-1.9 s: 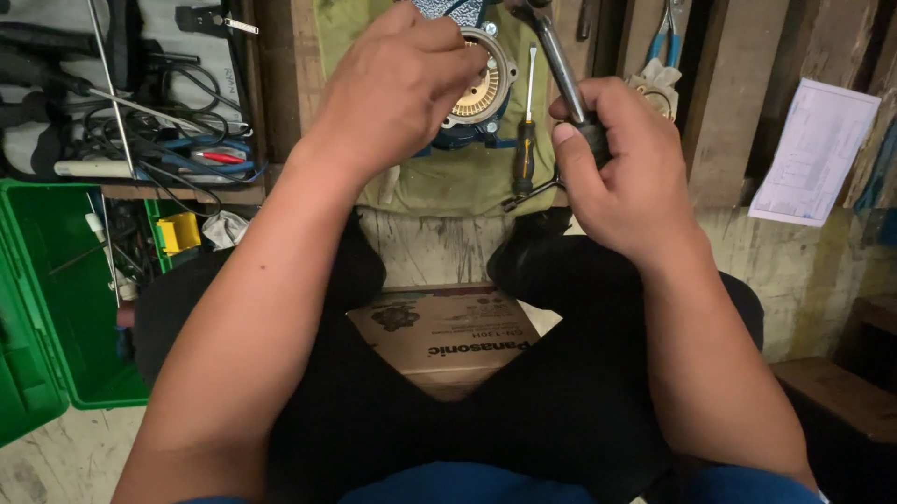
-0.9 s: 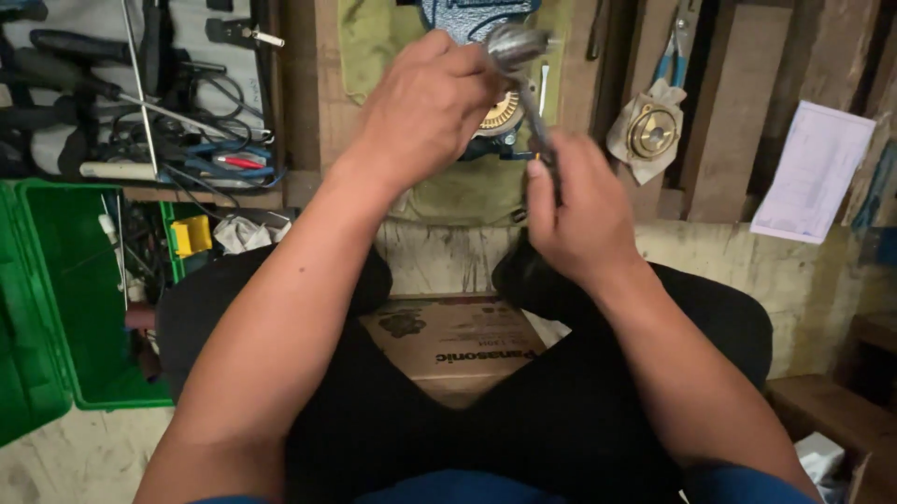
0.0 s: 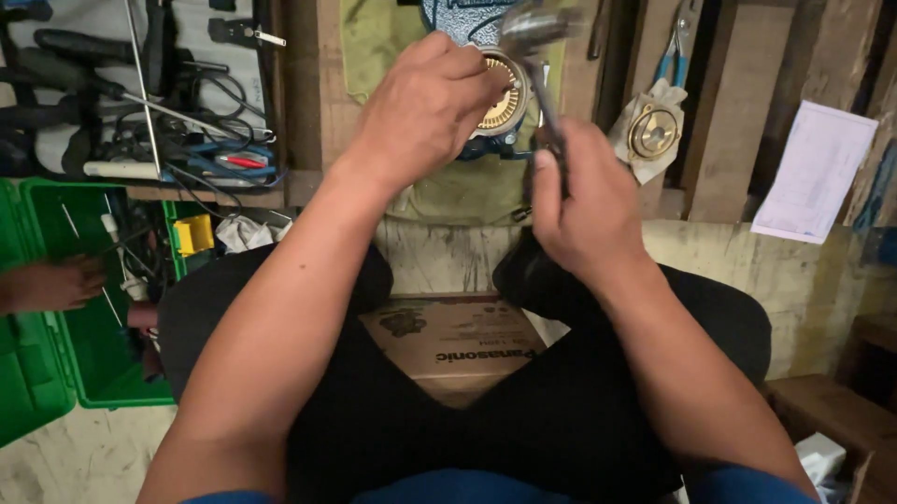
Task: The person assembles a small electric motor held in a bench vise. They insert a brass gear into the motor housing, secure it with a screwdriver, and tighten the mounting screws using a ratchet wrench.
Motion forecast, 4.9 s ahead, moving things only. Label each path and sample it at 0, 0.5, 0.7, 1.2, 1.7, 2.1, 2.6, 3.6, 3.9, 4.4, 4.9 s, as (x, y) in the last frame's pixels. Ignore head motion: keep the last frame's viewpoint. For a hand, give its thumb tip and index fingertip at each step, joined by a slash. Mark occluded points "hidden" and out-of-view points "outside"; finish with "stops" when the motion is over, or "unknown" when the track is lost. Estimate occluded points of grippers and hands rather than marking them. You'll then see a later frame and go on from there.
chrome ratchet wrench with dark grip: (545, 106) (520, 56) (499, 87) (653, 11) (679, 35) (489, 76) (241, 67) (244, 80) stops
flathead screwdriver with black and yellow handle: (542, 123) (542, 123) (542, 123) (542, 123) (542, 123) (542, 123) (542, 123) (542, 123) (542, 123) (542, 123) (575, 114)
left hand: (498, 89)/(502, 82) (409, 17)/(419, 26) outside outside (252, 57)/(253, 57) (210, 109)/(216, 109) (204, 93)/(209, 101) (187, 66)/(184, 71) (327, 4)/outside (467, 129)/(443, 46) (508, 105)/(479, 90)
right hand: (544, 158)/(545, 135) (527, 111)/(522, 112) (520, 131)/(515, 135) (625, 70)/(616, 70) (665, 72)/(655, 56) (469, 123)/(465, 84) (249, 102)/(240, 47) (283, 119)/(280, 70) outside (578, 159)/(587, 166) (543, 150)/(556, 159)

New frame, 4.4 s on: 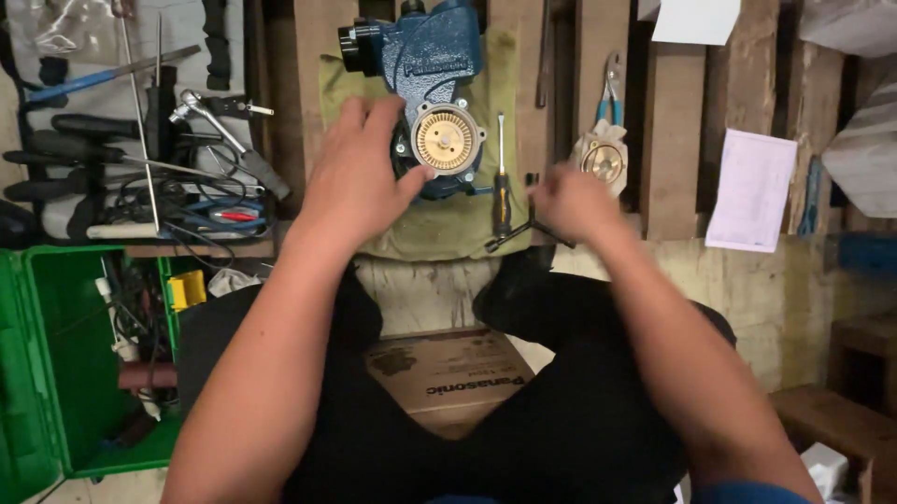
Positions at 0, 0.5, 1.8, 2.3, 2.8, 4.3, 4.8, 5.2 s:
flathead screwdriver with black and yellow handle: (502, 176) (524, 153) (437, 134) (434, 131) (534, 58) (432, 136) (501, 96) (452, 132)
left hand: (426, 169)/(400, 105) (461, 148)/(435, 138) (424, 182)/(407, 119) (423, 182)/(404, 120) (459, 149)/(428, 135) (302, 76)/(303, 87) (355, 94)/(347, 89) (417, 180)/(390, 128)
right hand: (534, 190)/(544, 196) (501, 184)/(514, 192) (463, 163)/(446, 134) (436, 147)/(454, 131) (500, 75)/(505, 90) (438, 153)/(441, 127) (465, 88)/(478, 102) (444, 155)/(436, 129)

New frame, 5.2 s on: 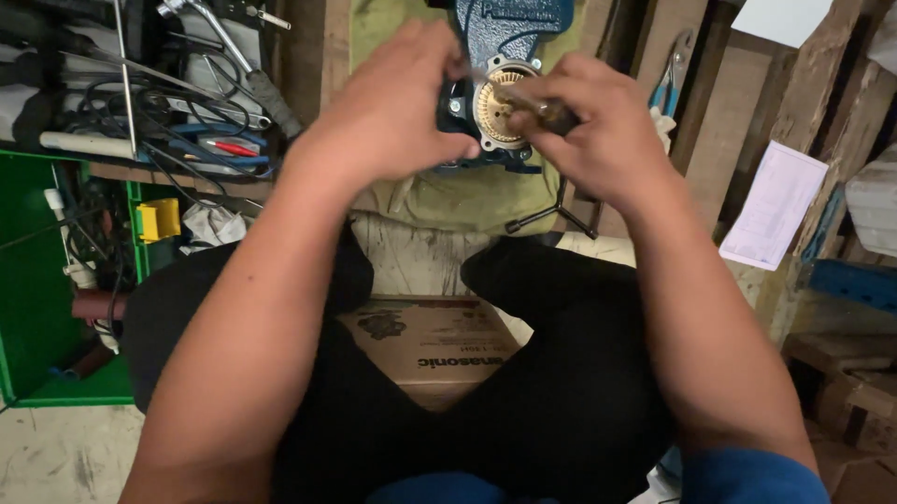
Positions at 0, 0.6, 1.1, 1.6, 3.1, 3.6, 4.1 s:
flathead screwdriver with black and yellow handle: (526, 99) (493, 95) (495, 94) (589, 77) (496, 108) (494, 117) (497, 117)
left hand: (474, 150)/(456, 81) (417, 152)/(392, 92) (413, 142)/(388, 77) (421, 145)/(391, 89) (426, 134)/(398, 84) (420, 131)/(395, 92) (420, 133)/(395, 91)
right hand: (510, 126)/(508, 92) (490, 111)/(516, 91) (489, 106)/(526, 103) (550, 47)/(573, 84) (493, 109)/(516, 102) (520, 123)/(512, 95) (526, 135)/(514, 97)

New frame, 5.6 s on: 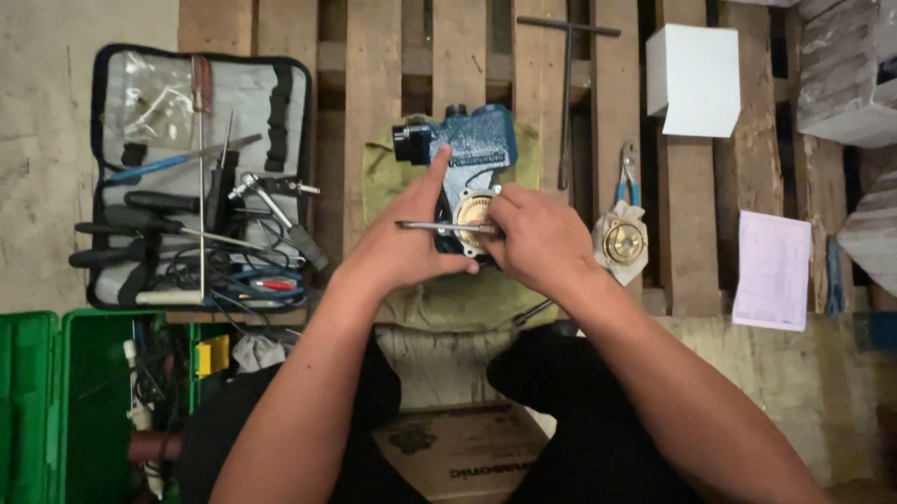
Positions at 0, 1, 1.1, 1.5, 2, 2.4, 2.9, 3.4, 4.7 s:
flathead screwdriver with black and yellow handle: (469, 228) (460, 233) (461, 225) (470, 233) (470, 231) (469, 230) (470, 224) (568, 200) (473, 217)
right hand: (490, 239)/(500, 225) (491, 247)/(496, 229) (487, 242)/(500, 224) (497, 246)/(500, 225) (500, 244)/(494, 219) (483, 239)/(485, 209) (485, 237)/(494, 215) (511, 189)/(517, 202) (472, 231)/(480, 208)

